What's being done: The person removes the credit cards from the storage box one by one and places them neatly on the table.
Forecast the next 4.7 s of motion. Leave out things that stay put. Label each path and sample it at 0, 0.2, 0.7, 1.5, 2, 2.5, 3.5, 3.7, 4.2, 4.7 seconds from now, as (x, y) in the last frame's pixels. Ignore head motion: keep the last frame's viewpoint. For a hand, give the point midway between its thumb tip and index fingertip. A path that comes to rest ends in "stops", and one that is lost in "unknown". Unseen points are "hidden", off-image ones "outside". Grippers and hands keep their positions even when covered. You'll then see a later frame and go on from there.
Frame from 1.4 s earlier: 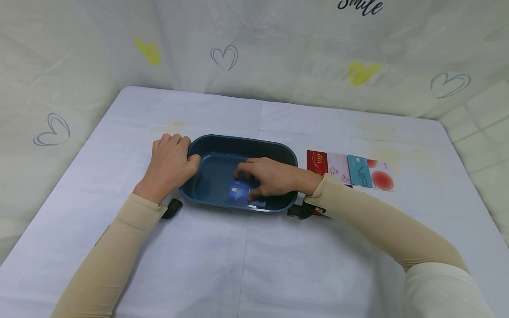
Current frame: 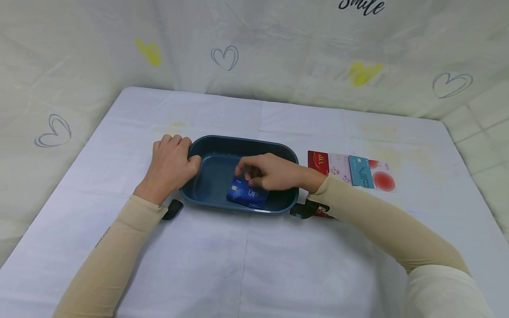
blue VIP card: (248, 193) (248, 193) (248, 192) (244, 187) (248, 182) (254, 181) (269, 180) (270, 179) (278, 176) (283, 174)
right hand: (250, 180) (250, 179) (249, 179) (249, 172) (254, 167) (262, 167) (280, 166) (282, 166) (290, 163) (298, 161)

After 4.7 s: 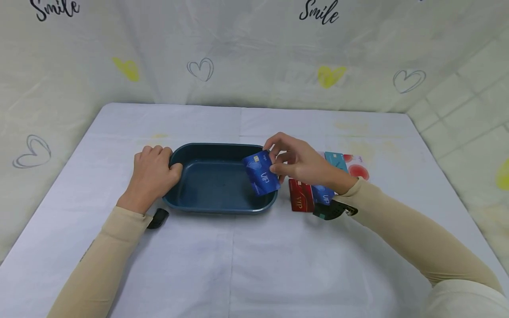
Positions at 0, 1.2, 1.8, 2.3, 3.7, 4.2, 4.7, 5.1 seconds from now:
blue VIP card: (262, 173) (290, 166) (301, 170) (309, 173) (332, 182) (339, 187) (347, 192) (350, 196)
right hand: (274, 159) (305, 153) (316, 158) (324, 161) (348, 172) (356, 178) (364, 184) (366, 187)

